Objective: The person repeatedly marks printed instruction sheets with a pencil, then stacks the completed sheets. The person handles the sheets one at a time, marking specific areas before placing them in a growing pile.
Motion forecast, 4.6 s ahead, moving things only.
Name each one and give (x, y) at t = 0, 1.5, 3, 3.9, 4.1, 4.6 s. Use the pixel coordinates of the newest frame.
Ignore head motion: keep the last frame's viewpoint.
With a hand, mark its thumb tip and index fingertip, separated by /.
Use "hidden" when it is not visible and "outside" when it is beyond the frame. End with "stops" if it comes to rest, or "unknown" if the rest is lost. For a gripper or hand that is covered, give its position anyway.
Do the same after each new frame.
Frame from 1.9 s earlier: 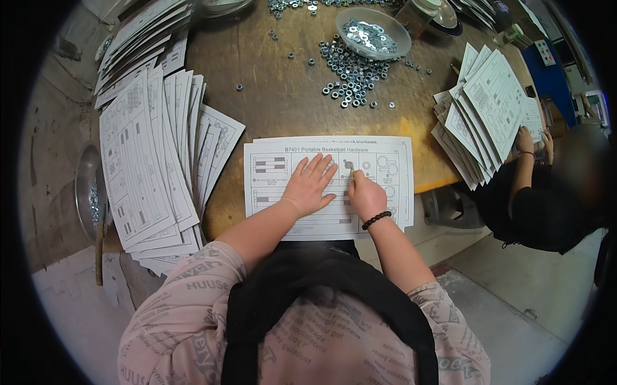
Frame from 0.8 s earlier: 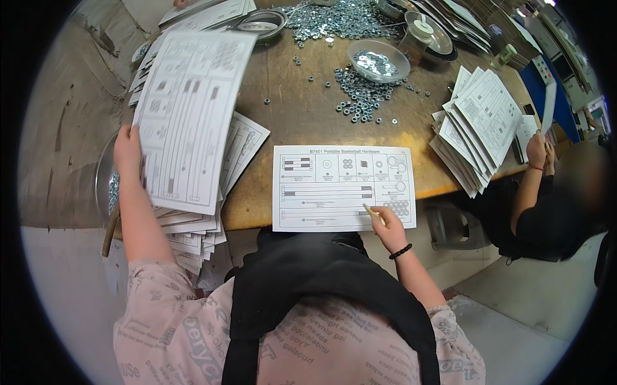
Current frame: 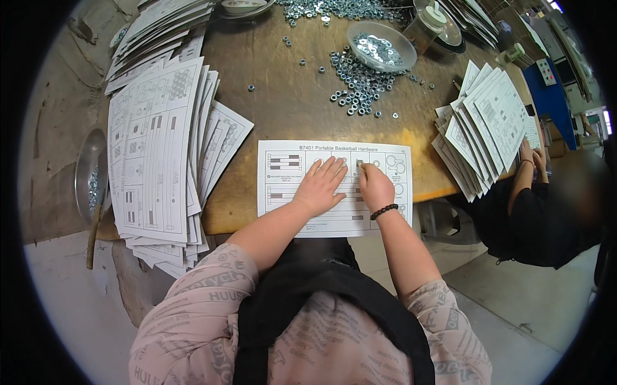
yellowish marking pencil: (361, 166) (378, 179) hidden hidden (339, 158) (339, 158)
printed instruction sheet: (335, 189) (335, 189) (133, 176) (141, 165) (150, 150) hidden
stack of printed instruction sheets: (164, 168) (164, 168) (155, 186) (129, 198) (113, 175) (181, 128)
left hand: (342, 194)/(345, 166) (336, 177)/(337, 153) (147, 246)/(156, 235) (145, 256)/(145, 242) (120, 244)/(115, 226) (102, 211)/(118, 173)
right hand: (362, 171)/(363, 167) (375, 188)/(381, 176) (163, 180)/(143, 159) (187, 195)/(165, 171) (185, 206)/(167, 176) (290, 176)/(281, 166)

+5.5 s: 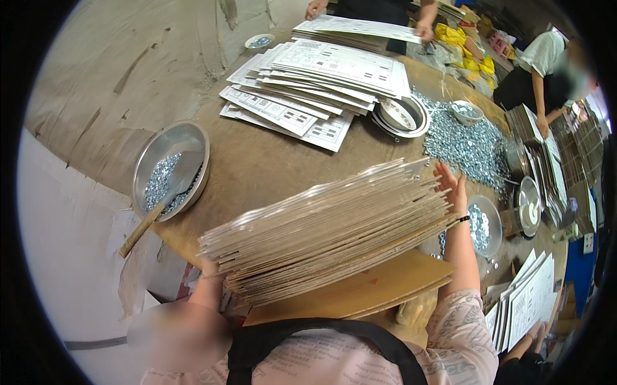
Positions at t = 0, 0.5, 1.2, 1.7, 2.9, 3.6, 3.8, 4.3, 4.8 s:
stack of printed instruction sheets: (333, 236) (336, 275) (318, 289) (318, 265) (334, 274) (409, 307) (423, 318) (423, 316) (391, 300)
left hand: (200, 240)/(233, 235) (203, 255)/(238, 251) (198, 246)/(223, 230) (215, 241)/(240, 228) (259, 225)/(284, 222) (404, 250)/(415, 253) (437, 263)/(442, 264) (436, 275)/(438, 272) (378, 258)/(389, 258)
right hand: (461, 174)/(434, 165) (448, 220)/(424, 227) (435, 276)/(413, 257) (423, 253)/(405, 246) (430, 302)/(416, 291) (458, 358)/(452, 347) (469, 362)/(463, 352) (475, 354)/(468, 346) (454, 336)/(443, 329)

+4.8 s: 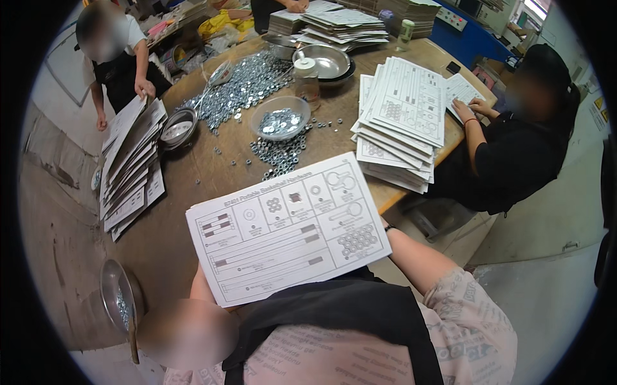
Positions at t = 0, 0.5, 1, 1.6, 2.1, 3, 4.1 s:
stack of printed instruction sheets: (289, 229) (261, 232) (227, 236) stops
stack of printed instruction sheets: (402, 117) (402, 117) (402, 117) (407, 108) (409, 99) (424, 110) (412, 124)
right hand: (354, 198)/(340, 204) (308, 208)/(307, 213) (413, 119)/(410, 114) (413, 128)/(412, 113) (424, 130)/(426, 113) (442, 139)/(445, 124) (482, 96)/(466, 92)

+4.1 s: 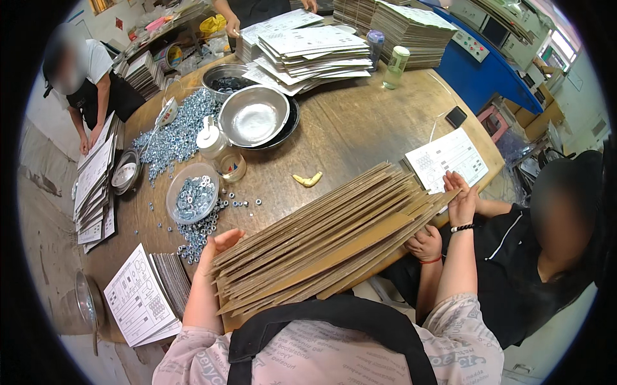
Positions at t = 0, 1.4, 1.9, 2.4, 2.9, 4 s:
stack of printed instruction sheets: (328, 241) (303, 240) (305, 237) (310, 254) (325, 249) (276, 280)
left hand: (207, 237)/(238, 232) (201, 257)/(218, 236) (219, 245)/(233, 228) (221, 241)/(241, 231) (275, 224)/(293, 230) (110, 333)/(119, 328)
right hand: (476, 184)/(453, 173) (401, 159)/(372, 156) (389, 172)/(371, 167) (425, 194)/(427, 192) (427, 207)/(429, 205) (181, 269)/(191, 261)

